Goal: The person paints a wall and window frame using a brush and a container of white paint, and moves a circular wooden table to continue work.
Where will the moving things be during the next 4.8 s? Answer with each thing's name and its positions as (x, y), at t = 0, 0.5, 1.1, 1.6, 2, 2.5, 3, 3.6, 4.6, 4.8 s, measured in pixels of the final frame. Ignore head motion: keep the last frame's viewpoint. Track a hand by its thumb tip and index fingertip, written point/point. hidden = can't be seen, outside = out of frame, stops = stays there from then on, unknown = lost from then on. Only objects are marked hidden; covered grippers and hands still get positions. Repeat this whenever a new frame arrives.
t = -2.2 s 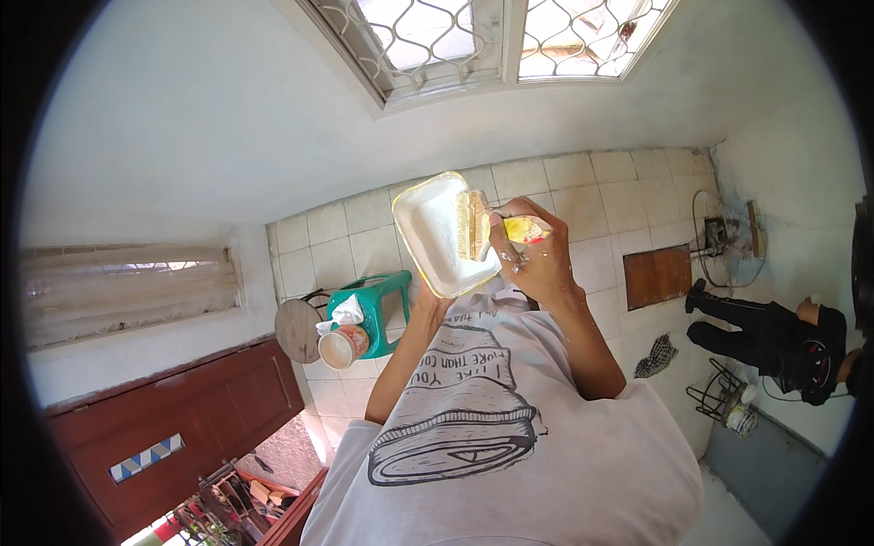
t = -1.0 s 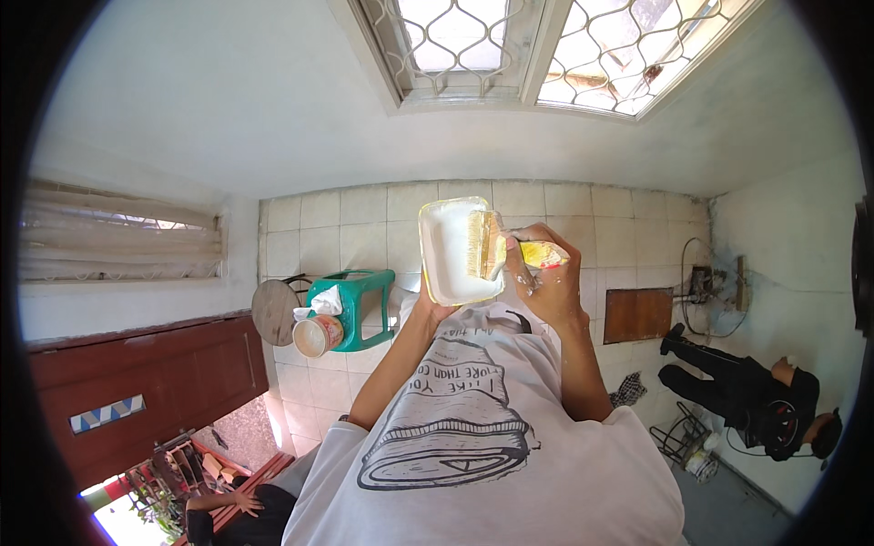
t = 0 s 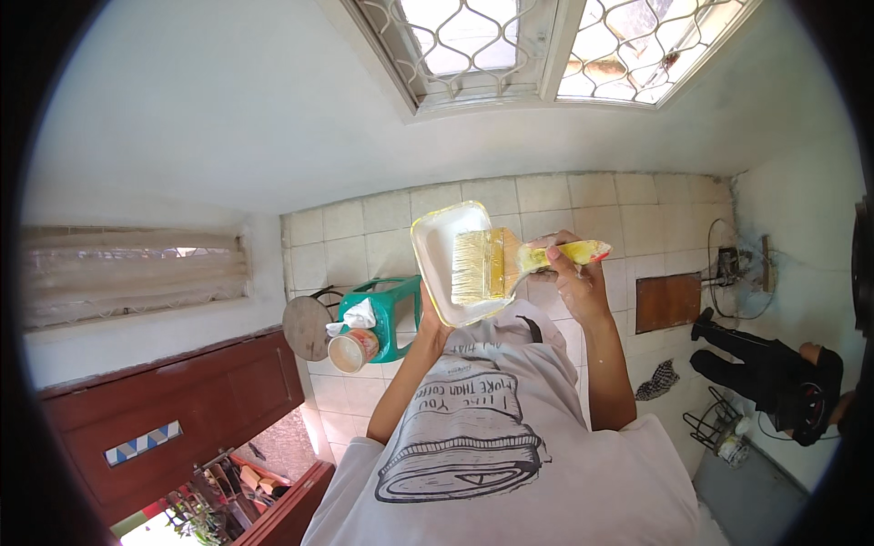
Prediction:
white paint container with yellow rim: (460, 263) (418, 241) (372, 263) (352, 277) (347, 273) (333, 270) (324, 260) (326, 257) (402, 217) (407, 209)
yellow-handled paintbrush: (516, 259) (444, 238) (356, 243) (331, 260) (330, 258) (320, 256) (325, 247) (311, 246) (389, 209) (439, 176)
left hand: (427, 261)/(458, 248) (379, 225)/(422, 214) (333, 251)/(372, 234) (315, 258)/(351, 243) (313, 257)/(349, 242) (303, 260)/(333, 241) (294, 261)/(318, 239) (295, 257)/(323, 235) (360, 205)/(400, 185) (374, 208)/(405, 189)
right hand: (551, 249)/(543, 249) (463, 213)/(466, 221) (353, 228)/(368, 232) (331, 240)/(342, 244) (328, 240)/(338, 243) (324, 239)/(331, 244) (350, 221)/(342, 235) (324, 221)/(332, 231) (404, 181)/(408, 198) (500, 138)/(474, 160)

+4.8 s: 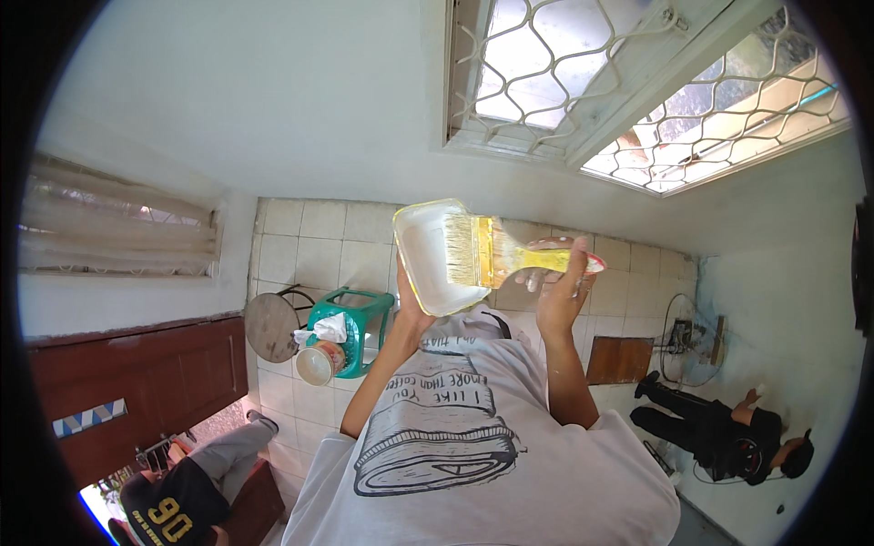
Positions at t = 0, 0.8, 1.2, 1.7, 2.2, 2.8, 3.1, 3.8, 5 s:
white paint container with yellow rim: (440, 257) (430, 274) (431, 272) (382, 263) (282, 269) (259, 293) (234, 291) (230, 276) (232, 269)
yellow-handled paintbrush: (508, 254) (518, 264) (500, 250) (439, 231) (300, 208) (245, 197) (218, 160) (177, 101) (221, 105)
left hand: (407, 248)/(441, 235) (413, 270)/(442, 251) (399, 271)/(434, 239) (356, 262)/(378, 242) (262, 280)/(274, 261) (244, 310)/(251, 290) (224, 308)/(229, 288) (219, 290)/(226, 272) (222, 282)/(227, 265)
right hand: (577, 241)/(542, 248) (570, 245)/(541, 253) (562, 261)/(525, 247) (481, 268)/(465, 229) (300, 252)/(303, 227) (241, 218)/(247, 213) (208, 179)/(217, 175) (166, 128)/(176, 116) (211, 112)/(212, 116)

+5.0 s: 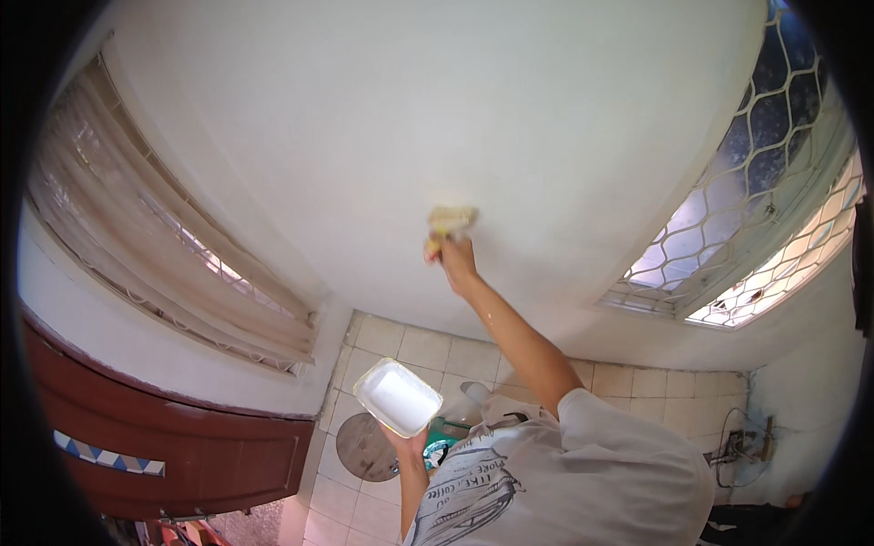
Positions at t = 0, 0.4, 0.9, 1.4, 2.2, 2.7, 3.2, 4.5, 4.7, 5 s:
white paint container with yellow rim: (397, 397) (389, 391) (391, 391) (393, 391) (407, 378) (417, 379) (417, 378) (406, 377) (404, 382) (403, 385)
yellow-handled paintbrush: (444, 229) (384, 76) (399, 200) (378, 182) (400, 167) (423, 145) (445, 236) (390, 41) (429, 100) (458, 276)
right hand: (429, 233)/(429, 237) (364, 99)/(364, 105) (385, 200)/(387, 201) (362, 199)/(362, 197) (384, 187)/(386, 190) (411, 143)/(414, 150) (429, 226)/(431, 232) (375, 67)/(375, 76) (414, 128)/(413, 131) (448, 280)/(447, 285)

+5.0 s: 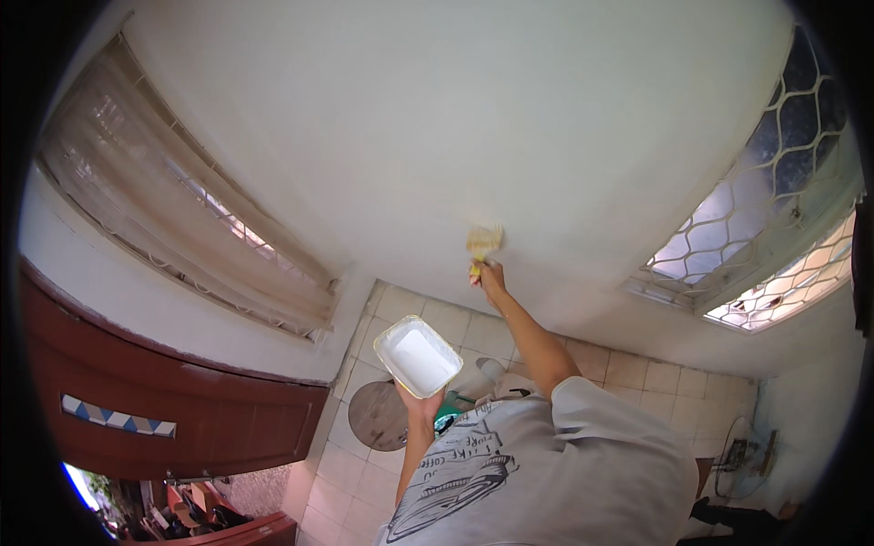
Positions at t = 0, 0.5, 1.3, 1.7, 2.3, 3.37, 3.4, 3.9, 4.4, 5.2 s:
white paint container with yellow rim: (418, 356) (414, 360) (409, 359) (409, 359) (391, 371) (411, 337) (413, 336) (420, 343) (422, 322) (405, 347)
yellow-handled paintbrush: (479, 251) (426, 67) (385, 95) (394, 119) (360, 145) (325, 7) outside (451, 246) outside (485, 147)
left hand: (397, 366)/(412, 351) (394, 369)/(408, 354) (387, 368)/(402, 351) (388, 370)/(401, 352) (378, 381)/(385, 366) (390, 347)/(405, 332) (392, 346)/(407, 331) (401, 352)/(414, 338) (401, 329)/(416, 314) (386, 356)/(397, 342)
right hand: (469, 254)/(468, 259) (413, 90)/(409, 94) (364, 103)/(365, 109) (380, 141)/(386, 149) (340, 149)/(338, 160) (299, 33)/(301, 43) (300, 22)/(301, 33) (433, 244)/(434, 248) (393, 2)/(399, 8) (475, 149)/(481, 147)

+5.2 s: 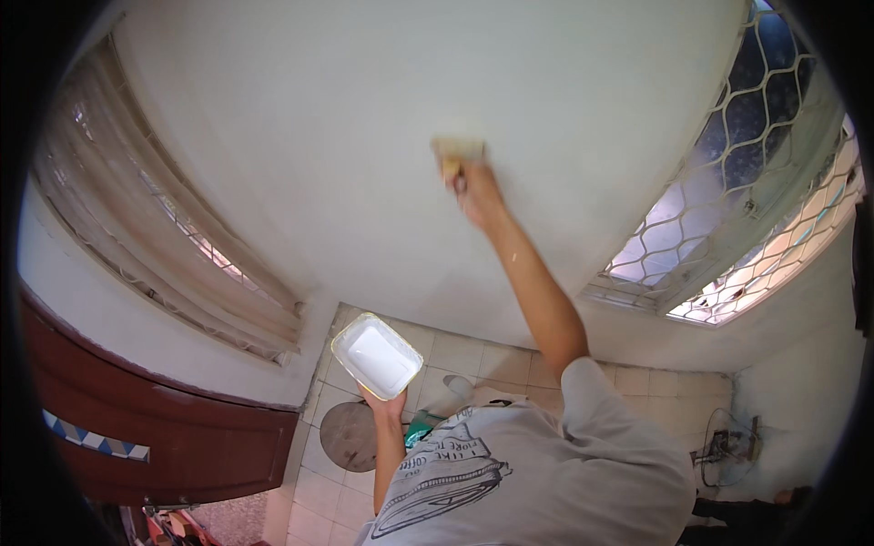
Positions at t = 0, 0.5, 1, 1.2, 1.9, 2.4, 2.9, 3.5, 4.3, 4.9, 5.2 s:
white paint container with yellow rim: (377, 356) (414, 382) (421, 397) (441, 393) (538, 420) (595, 461) (624, 460) (641, 456) (647, 461) (641, 462) (637, 456)
yellow-handled paintbrush: (455, 158) (482, 130) (473, 324) (488, 338) (603, 380) (676, 437) (708, 456) (696, 466) (693, 469) stops
left hand: (359, 366)/(370, 352) (391, 391)/(405, 376) (395, 402)/(411, 387) (416, 390)/(435, 375) (521, 412)/(545, 396) (588, 456)/(604, 447) (617, 454)/(629, 449) (632, 445)/(646, 442) (638, 447)/(655, 444) (635, 448)/(649, 445) (628, 448)/(642, 444)
right hand: (446, 160)/(451, 157) (466, 148)/(470, 147) (475, 335)/(472, 340) (503, 350)/(497, 353) (604, 398)/(606, 387) (687, 448)/(681, 445) (731, 458)/(718, 459) (708, 460)/(700, 465) (713, 456)/(697, 465) (706, 459)/(693, 465) (700, 465)/(688, 471)

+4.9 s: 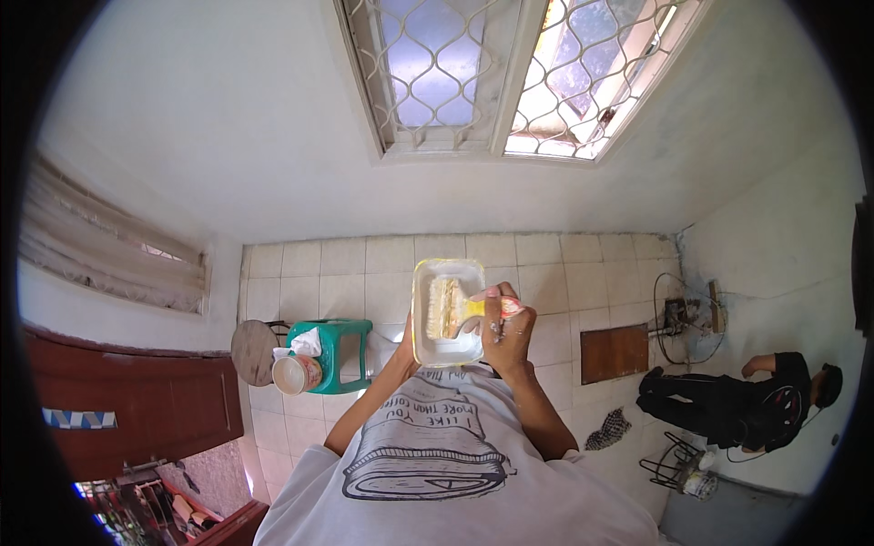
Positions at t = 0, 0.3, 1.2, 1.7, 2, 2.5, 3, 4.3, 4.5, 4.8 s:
white paint container with yellow rim: (448, 313) (440, 305) (391, 351) (305, 377) (251, 414) (235, 410) (200, 385) (239, 384) (241, 382) (236, 388)
yellow-handled paintbrush: (464, 307) (460, 312) (418, 349) (319, 375) (257, 410) (249, 404) (209, 388) (248, 384) (251, 380) (245, 386)
left hand: (427, 292)/(453, 289) (419, 294)/(446, 289) (373, 346)/(394, 337) (287, 376)/(305, 362) (238, 414)/(253, 397) (217, 406)/(231, 392) (187, 373)/(201, 366) (229, 380)/(239, 376) (230, 380)/(240, 375) (225, 387)/(235, 382)
right hand: (488, 291)/(477, 304) (479, 300)/(471, 312) (415, 334)/(417, 316) (306, 366)/(314, 346) (243, 405)/(250, 384) (224, 417)/(215, 381) (241, 363)/(247, 359) (279, 333)/(295, 331) (272, 333)/(288, 329) (258, 336)/(273, 333)

